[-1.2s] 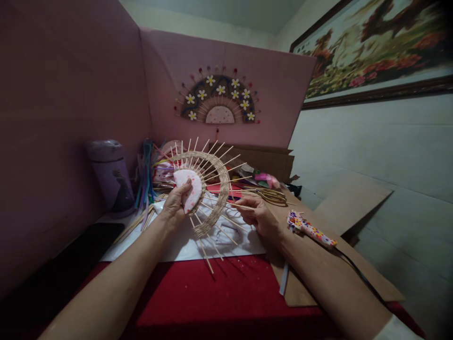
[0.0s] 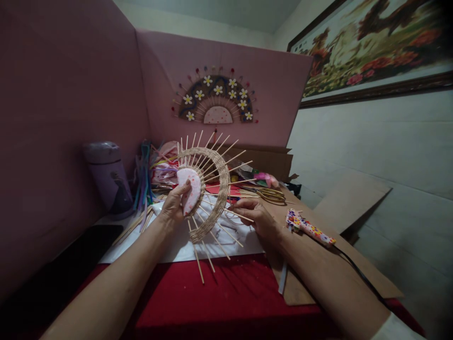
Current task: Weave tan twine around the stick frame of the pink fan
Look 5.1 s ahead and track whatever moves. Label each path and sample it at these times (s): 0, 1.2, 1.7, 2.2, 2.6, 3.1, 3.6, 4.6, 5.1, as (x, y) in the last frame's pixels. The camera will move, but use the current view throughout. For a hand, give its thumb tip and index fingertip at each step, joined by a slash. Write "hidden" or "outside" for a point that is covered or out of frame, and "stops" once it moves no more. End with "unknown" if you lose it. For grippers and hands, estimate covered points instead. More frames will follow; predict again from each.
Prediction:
pink fan with stick frame: (202, 193) (198, 189) (197, 189) (211, 202) (209, 202) (206, 200) stops
tan twine: (229, 217) (239, 212) (238, 207) (246, 211) (244, 212) (243, 210) (243, 209) stops
left hand: (191, 183)/(193, 182) (189, 181)/(189, 179) (191, 182)/(190, 179) (208, 191)/(205, 189) (206, 191)/(203, 188) (202, 189)/(199, 187) stops
right hand: (233, 210)/(231, 211) (255, 197)/(265, 208) (265, 183)/(255, 194) (252, 191)/(243, 199) (249, 194)/(248, 194) (255, 187)/(256, 189) (262, 182)/(267, 190) (243, 200)/(245, 200) (245, 198)/(243, 198)

